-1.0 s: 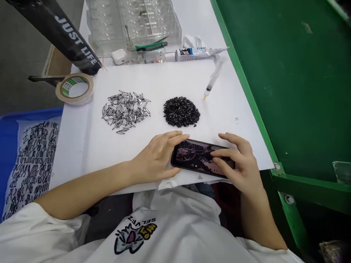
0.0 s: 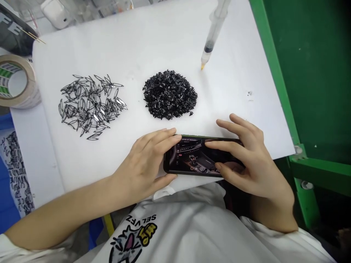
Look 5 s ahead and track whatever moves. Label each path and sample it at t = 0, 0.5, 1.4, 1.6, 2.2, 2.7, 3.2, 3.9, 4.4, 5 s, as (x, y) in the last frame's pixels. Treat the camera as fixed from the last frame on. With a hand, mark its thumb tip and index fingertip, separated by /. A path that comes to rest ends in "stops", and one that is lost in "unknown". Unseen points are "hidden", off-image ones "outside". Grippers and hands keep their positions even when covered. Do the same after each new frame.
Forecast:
right hand: (218, 161)/(207, 146) (219, 156)/(216, 157) unknown

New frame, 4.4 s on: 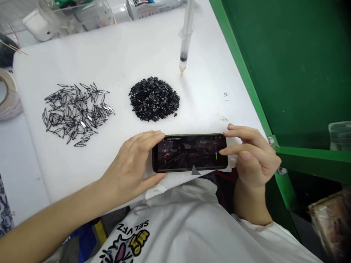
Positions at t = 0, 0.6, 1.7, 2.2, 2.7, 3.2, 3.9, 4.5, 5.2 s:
right hand: (238, 150)/(221, 152) (236, 149)/(221, 152) (232, 143)/(218, 147) (230, 153)/(217, 159) (230, 160)/(218, 165) (231, 145)/(217, 151) (231, 143)/(218, 146) (233, 144)/(219, 148) (233, 145)/(220, 152)

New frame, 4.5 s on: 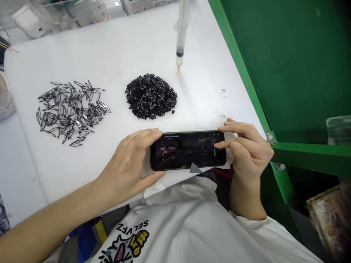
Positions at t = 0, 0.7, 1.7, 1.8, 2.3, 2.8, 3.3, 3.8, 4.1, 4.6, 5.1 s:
right hand: (231, 141)/(217, 145) (232, 142)/(218, 149) (221, 151)/(205, 148) (216, 154)/(200, 150) (232, 146)/(214, 142) (223, 151)/(202, 144) (223, 152)/(201, 142) (223, 149)/(205, 147) (222, 152)/(202, 141) (219, 151)/(201, 142) (213, 151)/(198, 148)

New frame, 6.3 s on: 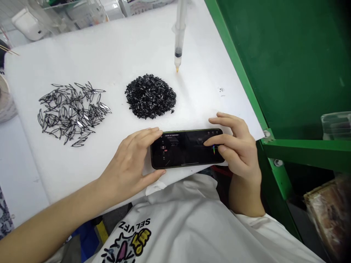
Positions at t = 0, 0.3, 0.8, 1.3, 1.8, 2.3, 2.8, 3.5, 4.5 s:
right hand: (220, 146)/(205, 146) (212, 148)/(196, 145) (220, 144)/(204, 145) (222, 147)/(205, 143) (220, 148)/(202, 147) (224, 146)/(207, 141) (217, 148)/(198, 143) (223, 152)/(206, 155) (223, 153)/(207, 157)

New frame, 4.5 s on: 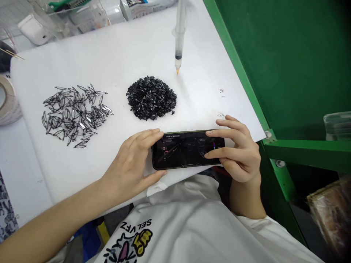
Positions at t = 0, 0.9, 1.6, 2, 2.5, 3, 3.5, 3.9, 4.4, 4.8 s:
right hand: (223, 154)/(207, 158) (216, 152)/(202, 152) (207, 161)/(194, 160) (214, 162)/(199, 158) (219, 158)/(206, 160) (220, 159)/(205, 160) (215, 149)/(203, 152) (218, 147)/(206, 149) (213, 144)/(202, 143) (212, 143)/(202, 142)

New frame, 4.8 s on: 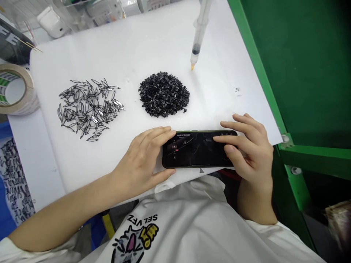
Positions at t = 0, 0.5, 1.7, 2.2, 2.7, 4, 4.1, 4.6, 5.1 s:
right hand: (226, 144)/(215, 142) (224, 148)/(211, 149) (241, 156)/(221, 151) (240, 164)/(220, 155) (221, 168)/(210, 155) (240, 165)/(222, 159) (242, 162)/(223, 159) (230, 159)/(213, 160) (235, 161)/(215, 162)

